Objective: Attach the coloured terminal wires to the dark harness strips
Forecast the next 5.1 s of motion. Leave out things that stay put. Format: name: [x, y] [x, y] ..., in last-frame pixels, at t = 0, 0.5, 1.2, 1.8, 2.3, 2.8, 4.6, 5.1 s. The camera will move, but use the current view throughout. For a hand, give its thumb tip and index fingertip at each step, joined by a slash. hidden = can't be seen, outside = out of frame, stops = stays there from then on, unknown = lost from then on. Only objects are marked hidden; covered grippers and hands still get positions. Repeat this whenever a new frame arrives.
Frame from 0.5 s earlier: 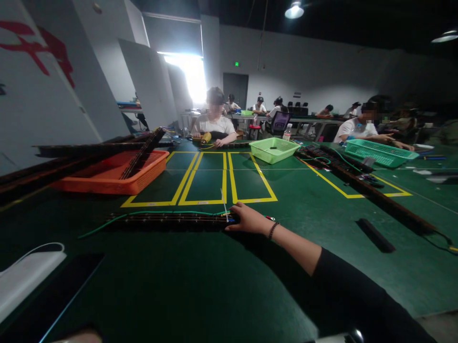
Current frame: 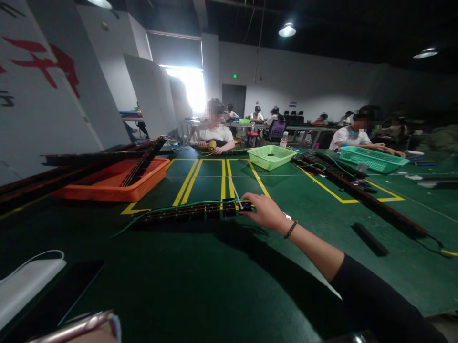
dark harness strip with long green wire: [197, 211] [280, 152] [284, 161] [265, 164] [262, 158] stops
dark harness strip with short coloured wires: [143, 163] [143, 163] [143, 163] [143, 163] [143, 163] [143, 163] hidden [153, 154]
right hand: [242, 213]/[244, 202] [306, 167]/[317, 159] [287, 164]/[298, 158] [253, 163]/[260, 160] [259, 155]/[262, 152] [250, 185]/[253, 185] [256, 226]/[259, 240] [257, 225]/[259, 239]

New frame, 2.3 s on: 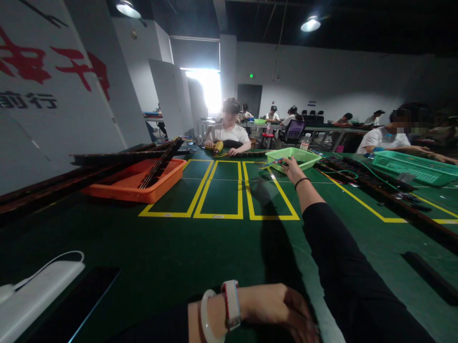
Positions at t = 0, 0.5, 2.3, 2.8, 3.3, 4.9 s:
dark harness strip with short coloured wires: [161, 164] [161, 164] hidden [171, 156] [199, 187] [213, 244]
left hand: [312, 338]/[315, 341] [312, 330]/[310, 329] unknown
right hand: [281, 159]/[284, 156] [272, 194]/[275, 194] [280, 244]/[283, 261] [282, 244]/[283, 260] [284, 247]/[287, 262] [287, 253]/[283, 250]

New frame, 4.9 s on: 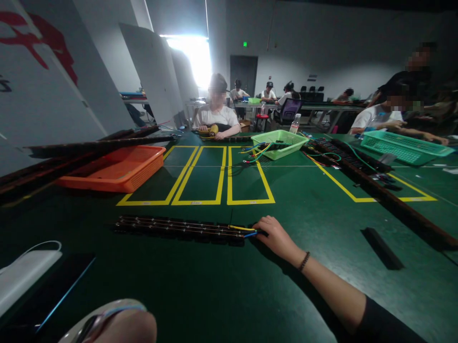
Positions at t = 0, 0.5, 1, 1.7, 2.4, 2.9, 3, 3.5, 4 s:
dark harness strip with short coloured wires: [182, 230] [184, 231] [181, 228] [178, 229] [175, 230] [175, 232] stops
right hand: [257, 234]/[253, 232] [251, 238]/[250, 233] [248, 232]/[247, 228] [255, 233]/[254, 237] [262, 229]/[263, 231] [260, 243]/[253, 244] [260, 243]/[252, 240] [257, 248]/[253, 237] [264, 246]/[254, 243]

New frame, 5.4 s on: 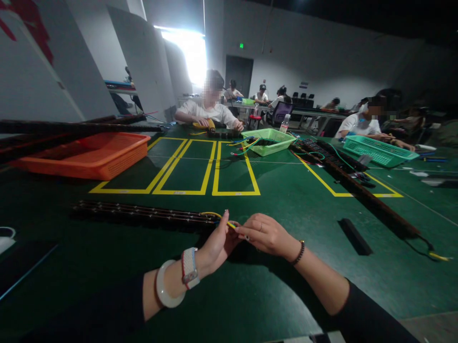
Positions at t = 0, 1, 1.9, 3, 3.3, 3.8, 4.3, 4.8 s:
left hand: [231, 214]/[238, 225] [234, 218]/[244, 222] [236, 216]/[243, 219] [232, 215]/[241, 221] [236, 217]/[246, 224] [244, 224]/[250, 236] stops
right hand: [245, 239]/[235, 233] [244, 252]/[244, 232] [254, 213]/[248, 211] [245, 246]/[238, 232] [251, 220]/[243, 218] [245, 226]/[245, 230] [238, 213]/[233, 206] [238, 217]/[235, 215]

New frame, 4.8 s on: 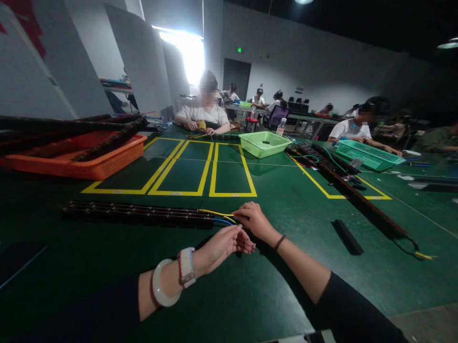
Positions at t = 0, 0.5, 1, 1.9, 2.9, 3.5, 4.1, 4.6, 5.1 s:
left hand: [243, 226]/[248, 239] [244, 226]/[250, 239] [233, 214]/[250, 232] [228, 217]/[241, 216] [231, 218]/[237, 220] [230, 217]/[237, 220] [229, 213]/[241, 220] [231, 217]/[237, 223] [230, 217]/[239, 222]
right hand: [235, 218]/[232, 216] [232, 224]/[227, 221] [237, 219]/[233, 222] [237, 222]/[237, 227] [239, 229]/[234, 223] [243, 230]/[229, 228] [242, 225]/[235, 220] [243, 214]/[237, 209] [243, 218]/[239, 212]

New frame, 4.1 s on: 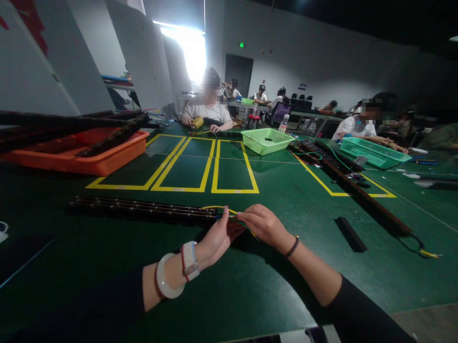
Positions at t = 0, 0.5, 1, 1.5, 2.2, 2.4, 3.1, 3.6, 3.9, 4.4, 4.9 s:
left hand: [231, 208]/[243, 216] [233, 213]/[239, 219] [232, 213]/[241, 218] [233, 211]/[243, 216] [236, 213]/[242, 217] [237, 215]/[245, 222] [233, 213]/[241, 219] [240, 216]/[249, 226] [245, 221]/[252, 233] stops
right hand: [245, 221]/[237, 216] [245, 210]/[239, 206] [245, 215]/[241, 209] [247, 230]/[247, 227] [249, 214]/[247, 213] [251, 207]/[250, 207] [248, 236]/[244, 222] [248, 216]/[246, 214] [247, 223]/[248, 227] [239, 209]/[237, 197] [226, 220]/[234, 221]

